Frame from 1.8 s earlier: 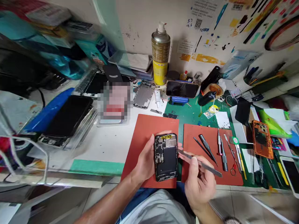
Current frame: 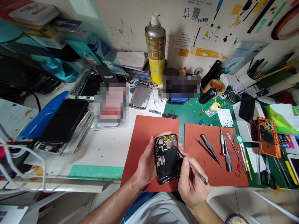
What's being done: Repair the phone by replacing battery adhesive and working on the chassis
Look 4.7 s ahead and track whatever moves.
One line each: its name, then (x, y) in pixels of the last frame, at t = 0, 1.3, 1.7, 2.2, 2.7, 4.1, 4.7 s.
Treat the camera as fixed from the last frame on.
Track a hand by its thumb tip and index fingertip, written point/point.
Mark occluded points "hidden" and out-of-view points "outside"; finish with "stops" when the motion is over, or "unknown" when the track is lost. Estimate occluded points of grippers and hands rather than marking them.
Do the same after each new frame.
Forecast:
opened black phone chassis: (167, 159) (167, 160) (167, 161) (167, 160) (165, 160) (168, 165) (168, 166)
flat metal pry tool: (193, 168) (197, 165) (198, 165) (197, 166) (200, 173) (199, 160) (197, 155)
left hand: (154, 135)/(171, 134) (154, 137)/(168, 132) (153, 136)/(169, 133) (153, 136)/(169, 134) (153, 134)/(168, 133) (161, 137)/(179, 139) (162, 138)/(179, 139)
right hand: (183, 163)/(187, 157) (189, 164)/(188, 158) (190, 164)/(189, 158) (189, 164)/(187, 158) (192, 172)/(192, 165) (192, 161)/(187, 162) (191, 159)/(185, 159)

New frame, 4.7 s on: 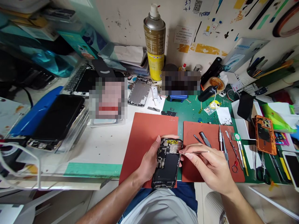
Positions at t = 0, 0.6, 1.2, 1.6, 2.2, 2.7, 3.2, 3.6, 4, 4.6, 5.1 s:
flat metal pry tool: (196, 152) (201, 162) (198, 163) (195, 166) (196, 161) (199, 160) (200, 160) (200, 160) (201, 160) (201, 160) (197, 172)
left hand: (161, 135)/(178, 137) (156, 132)/(171, 133) (157, 131)/(172, 132) (156, 131)/(171, 133) (154, 134)/(169, 132) (154, 135)/(167, 137) (156, 134)/(169, 139) (154, 135)/(167, 136) (154, 134)/(170, 136) (155, 135)/(169, 138) (154, 133)/(170, 134)
right hand: (190, 156)/(184, 156) (192, 159)/(194, 156) (187, 161)/(190, 157) (185, 160)/(188, 156) (188, 159)/(186, 154) (192, 161)/(189, 154) (195, 160)/(191, 155) (195, 161)/(190, 156) (195, 161)/(191, 157) (197, 159)/(192, 156) (189, 168)/(186, 161)

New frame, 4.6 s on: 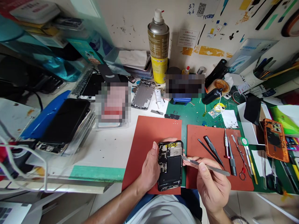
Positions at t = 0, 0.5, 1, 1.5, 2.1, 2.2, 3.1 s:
flat metal pry tool: (206, 167) (203, 180) (222, 178) (188, 169) (192, 164) (192, 164) (194, 174)
left hand: (158, 139)/(173, 142) (158, 138)/(174, 137) (167, 142)/(166, 131) (179, 156)/(171, 137) (183, 159)/(175, 137) (182, 158)/(175, 139) (181, 156)/(166, 139)
right hand: (202, 166)/(197, 162) (193, 175)/(191, 168) (219, 175)/(211, 175) (180, 168)/(175, 169) (183, 159)/(180, 171) (184, 160)/(181, 172) (183, 171)/(187, 185)

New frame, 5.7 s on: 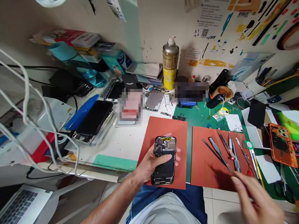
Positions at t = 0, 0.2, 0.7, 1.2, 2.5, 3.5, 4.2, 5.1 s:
silver tweezers: (232, 172) (191, 168) (182, 159) stops
left hand: (171, 156)/(168, 133) (174, 158)/(172, 137) (175, 159)/(175, 142) (175, 159)/(176, 142) (175, 159)/(176, 141) (175, 159)/(175, 141) (175, 160)/(176, 141) (174, 160)/(176, 144)
right hand: (225, 183)/(221, 174) (198, 173)/(193, 168) (193, 167)/(186, 159) (194, 165)/(186, 158) (194, 166)/(186, 157) (195, 166)/(185, 158) (197, 165)/(186, 159) (193, 165)/(186, 158)

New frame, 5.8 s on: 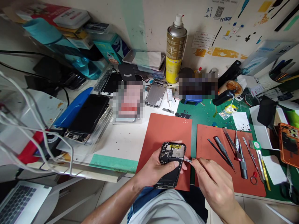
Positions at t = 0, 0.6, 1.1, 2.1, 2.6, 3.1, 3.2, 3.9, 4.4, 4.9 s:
opened black phone chassis: (170, 166) (170, 166) (170, 166) (167, 166) (168, 163) (166, 158) (166, 158) (172, 149) stops
silver tweezers: (187, 161) (188, 161) (188, 160) (193, 163) (198, 160) (196, 159) (196, 161) (195, 173) (195, 177) (217, 176)
left hand: (180, 161)/(181, 143) (180, 163)/(180, 140) (180, 162)/(180, 143) (176, 160)/(174, 140) (178, 155)/(171, 137) (165, 147)/(160, 135) (164, 147)/(158, 135) (207, 176)/(200, 176) (202, 161)/(196, 160) (224, 162)/(212, 155)
right hand: (202, 170)/(192, 161) (199, 168)/(191, 162) (198, 165)/(191, 158) (201, 166)/(197, 163) (203, 167)/(198, 163) (202, 165)/(192, 163) (202, 165)/(192, 165) (201, 182)/(187, 184) (205, 189)/(192, 192) (228, 187)/(210, 180)

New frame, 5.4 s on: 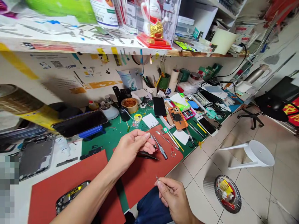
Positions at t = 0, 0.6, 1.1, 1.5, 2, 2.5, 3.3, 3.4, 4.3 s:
opened black phone chassis: (75, 202) (75, 202) (75, 202) (82, 221) (84, 216) outside (86, 210) (87, 210) (85, 212)
silver tweezers: (157, 179) (169, 166) (180, 135) (182, 142) stops
black handheld air blower: (124, 114) (124, 114) (124, 114) (124, 114) (128, 113) (130, 174) (101, 202) (94, 207) (80, 213)
left hand: (153, 132)/(149, 138) (153, 119)/(151, 119) unknown
right hand: (159, 181)/(153, 191) (172, 169)/(165, 167) (181, 139)/(178, 136) (149, 144)/(151, 139) (122, 114)/(132, 111) (131, 168)/(134, 153) (112, 206)/(104, 191) (106, 207)/(97, 194) (100, 206)/(84, 201)

